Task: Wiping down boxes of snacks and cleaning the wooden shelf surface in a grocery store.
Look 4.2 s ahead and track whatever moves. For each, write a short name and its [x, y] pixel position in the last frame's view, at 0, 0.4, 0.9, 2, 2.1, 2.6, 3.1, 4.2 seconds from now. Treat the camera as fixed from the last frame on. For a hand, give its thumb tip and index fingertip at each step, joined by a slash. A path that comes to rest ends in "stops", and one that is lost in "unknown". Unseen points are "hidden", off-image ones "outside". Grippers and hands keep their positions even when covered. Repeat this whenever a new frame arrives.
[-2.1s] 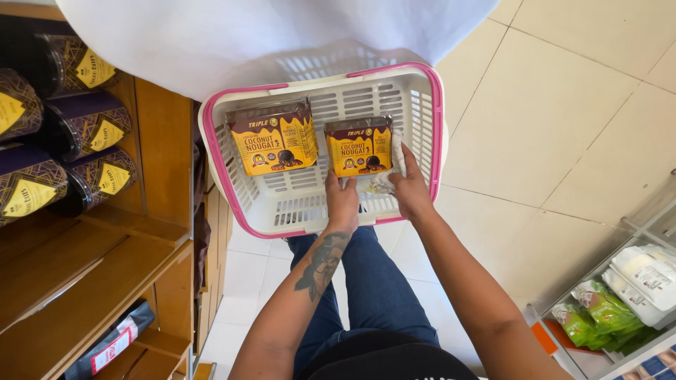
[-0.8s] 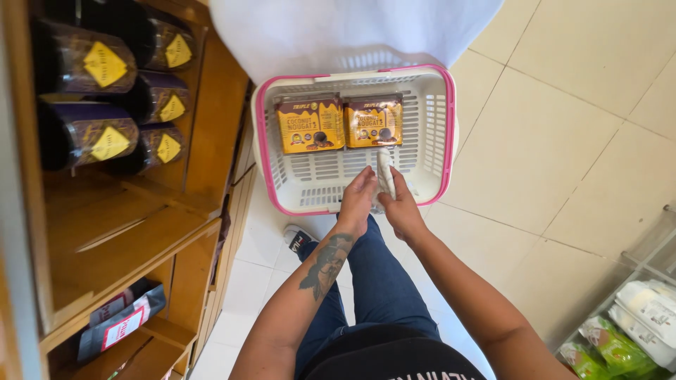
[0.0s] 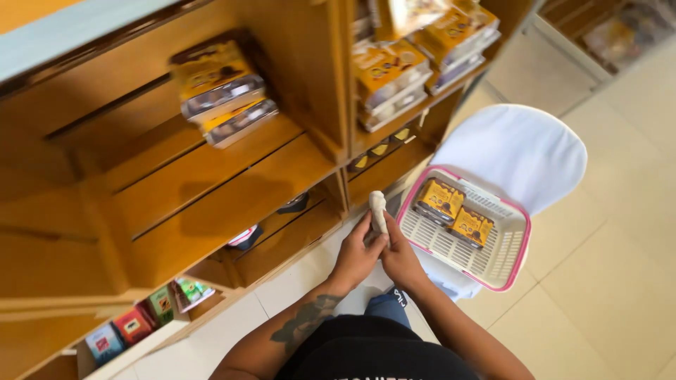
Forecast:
white cleaning cloth: [377, 213] [297, 209] [264, 145] [269, 208] [270, 219] [311, 191] [295, 193] [290, 211]
yellow coconut nougat box: [214, 74] [214, 74] [220, 88] [221, 151] [222, 160] [212, 178] [216, 182] [236, 249]
yellow coconut nougat box: [237, 118] [237, 118] [236, 128] [232, 202] [232, 213] [202, 208] stops
left hand: [389, 240]/[373, 211] [295, 234]/[276, 203] [236, 153]/[200, 145] [247, 229]/[217, 212] [251, 240]/[221, 220] [190, 224]/[177, 212] [206, 203]/[188, 190] [225, 253]/[214, 233]
right hand: [379, 241]/[377, 209] [299, 227]/[296, 194] [262, 137]/[265, 126] [263, 207]/[266, 192] [265, 219]/[267, 205] [321, 185]/[319, 171] [303, 188]/[300, 176] [324, 238]/[293, 225]

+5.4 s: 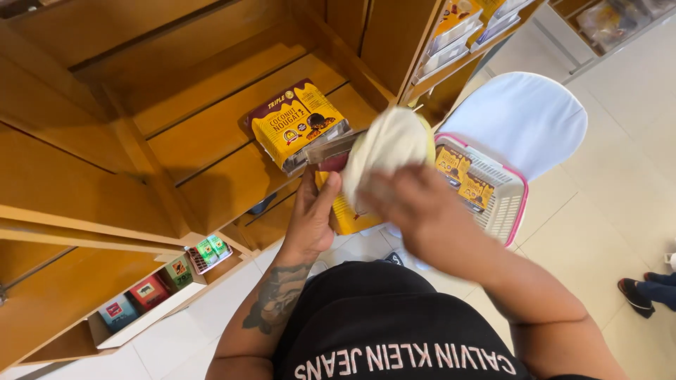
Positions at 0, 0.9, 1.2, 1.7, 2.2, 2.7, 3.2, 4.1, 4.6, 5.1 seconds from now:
white cleaning cloth: [387, 150] [501, 166] [357, 218] [451, 163] [480, 179] [462, 186] [471, 149] [409, 150] [465, 252] [504, 258]
yellow coconut nougat box: [346, 190] [354, 155] [364, 141] [389, 187] [423, 163] [385, 160] [395, 187] [422, 215] [446, 191] [509, 188]
left hand: [334, 179]/[338, 164] [316, 167]/[326, 151] [313, 156]/[334, 157] [357, 176]/[361, 171] [326, 180]/[360, 159] [358, 172]/[356, 159] [386, 205]/[374, 175] [386, 229]/[391, 192] [413, 199]/[409, 179] [483, 196]/[464, 181]
right hand: [396, 216]/[362, 190] [544, 186]/[539, 146] [388, 263]/[357, 250] [461, 170]/[453, 140] [457, 187]/[467, 162] [475, 186]/[489, 166] [487, 178]/[470, 158] [447, 169]/[436, 159] [461, 236]/[456, 229] [506, 232]/[496, 222]

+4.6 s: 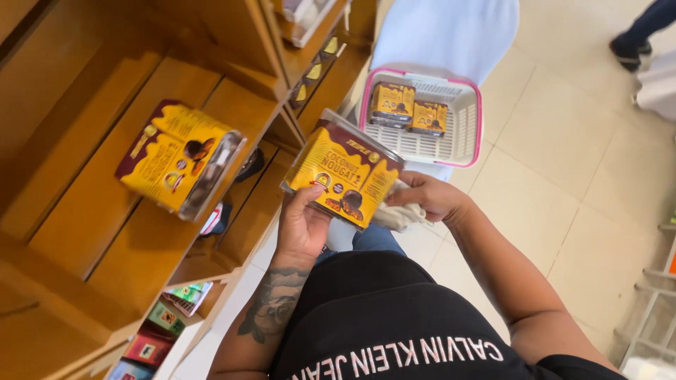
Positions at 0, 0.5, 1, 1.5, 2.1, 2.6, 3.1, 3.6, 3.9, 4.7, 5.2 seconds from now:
white cleaning cloth: [399, 214] [450, 190] [480, 137] [480, 112] [466, 110] [441, 127] [441, 131] [425, 112] [386, 93] [152, 78] [258, 41]
yellow coconut nougat box: [345, 172] [420, 125] [459, 80] [462, 72] [444, 84] [439, 84] [441, 77] stops
yellow coconut nougat box: [177, 158] [177, 158] [177, 158] [177, 158] [177, 158] [177, 158] [177, 158] [177, 158] [177, 158] [227, 68] [232, 97]
left hand: [321, 190]/[311, 166] [401, 142]/[378, 131] [432, 106]/[411, 109] [437, 104]/[424, 109] [425, 108]/[411, 115] [426, 123]/[416, 120] [434, 118]/[420, 125] [421, 108]/[409, 106] [387, 100]/[367, 84] [211, 133]/[178, 127] [212, 115]/[163, 121]
right hand: [389, 200]/[383, 194] [442, 163]/[432, 153] [472, 115]/[469, 112] [467, 95]/[466, 99] [466, 102]/[466, 98] [447, 120]/[450, 116] [444, 125]/[448, 123] [429, 110]/[425, 102] [385, 105]/[380, 88] [209, 119]/[165, 124] [265, 57]/[252, 43]

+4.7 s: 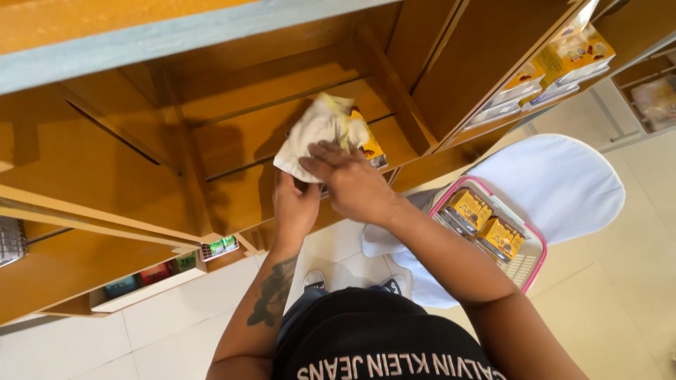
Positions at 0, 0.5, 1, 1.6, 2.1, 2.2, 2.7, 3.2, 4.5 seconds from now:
white cleaning cloth: [319, 133] [394, 147] [433, 150] [439, 169] [407, 186] [391, 203] [443, 183] [406, 229] [378, 226]
yellow coconut nougat box: [354, 142] [343, 162] [346, 162] [360, 185] [374, 230] [384, 253] [368, 211] [363, 183] [359, 168]
left hand: [319, 182]/[300, 163] [331, 173]/[294, 153] [329, 166]/[325, 161] [343, 192]/[337, 182] [357, 238]/[353, 201] [361, 254]/[363, 214] [345, 223]/[338, 185] [365, 211]/[327, 179] [340, 192]/[336, 188]
right hand: [331, 178]/[303, 163] [391, 159]/[389, 146] [431, 170]/[439, 148] [437, 188]/[450, 163] [426, 198]/[411, 191] [405, 210]/[394, 205] [459, 193]/[451, 176] [433, 214]/[418, 184] [363, 258]/[364, 233]

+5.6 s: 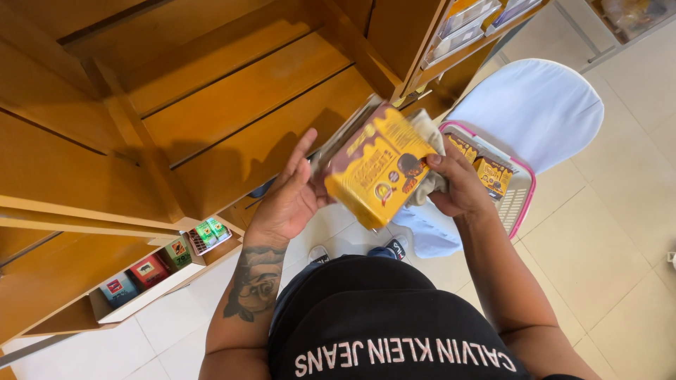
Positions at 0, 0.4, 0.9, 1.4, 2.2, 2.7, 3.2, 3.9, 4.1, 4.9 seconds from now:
white cleaning cloth: [428, 153] [425, 161] [386, 175] [392, 238] [513, 243] [525, 216] [514, 193] [517, 183] [513, 178] [449, 137]
yellow coconut nougat box: [378, 164] [360, 169] [381, 222] [369, 165] [480, 182] [501, 165] [497, 154] [501, 148] stops
left hand: [304, 160]/[312, 129] [349, 186]/[326, 153] [361, 227]/[358, 166] [344, 171]/[335, 146] [469, 182]/[457, 159] [494, 162]/[473, 152] [485, 154]/[465, 144] [474, 164]/[456, 150] [481, 167]/[463, 157] [445, 125]/[447, 130]
right hand: [431, 157]/[418, 127] [434, 155]/[423, 146] [410, 184]/[383, 171] [404, 231]/[401, 233] [512, 235]/[506, 209] [524, 208]/[515, 192] [515, 186]/[509, 173] [516, 176]/[515, 168] [510, 171]/[510, 163] [449, 163]/[464, 123]

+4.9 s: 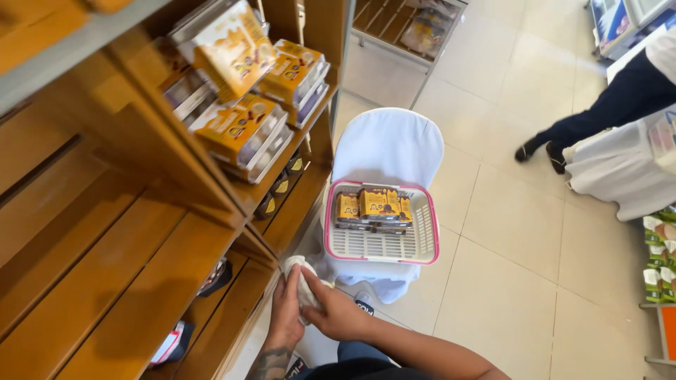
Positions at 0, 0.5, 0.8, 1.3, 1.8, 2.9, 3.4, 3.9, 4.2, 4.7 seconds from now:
white cleaning cloth: [302, 281] [250, 312] [243, 317] [231, 328] [221, 338] [232, 329] [182, 324] [140, 344] [131, 319] [146, 295]
left hand: [294, 271]/[304, 264] [240, 302]/[254, 290] [233, 309]/[245, 290] [224, 320]/[235, 301] [219, 327]/[221, 306] [215, 338]/[199, 314] [148, 344]/[107, 327] [121, 358]/[81, 342] [145, 329]/[123, 316] [157, 280]/[144, 272]
right hand: [310, 314]/[303, 267] [257, 359]/[249, 305] [249, 368]/[241, 310] outside/[227, 323] [232, 371]/[216, 326] [255, 324]/[248, 304] [190, 326]/[183, 300] [150, 332]/[135, 313] [164, 321]/[139, 299] [183, 298]/[159, 272]

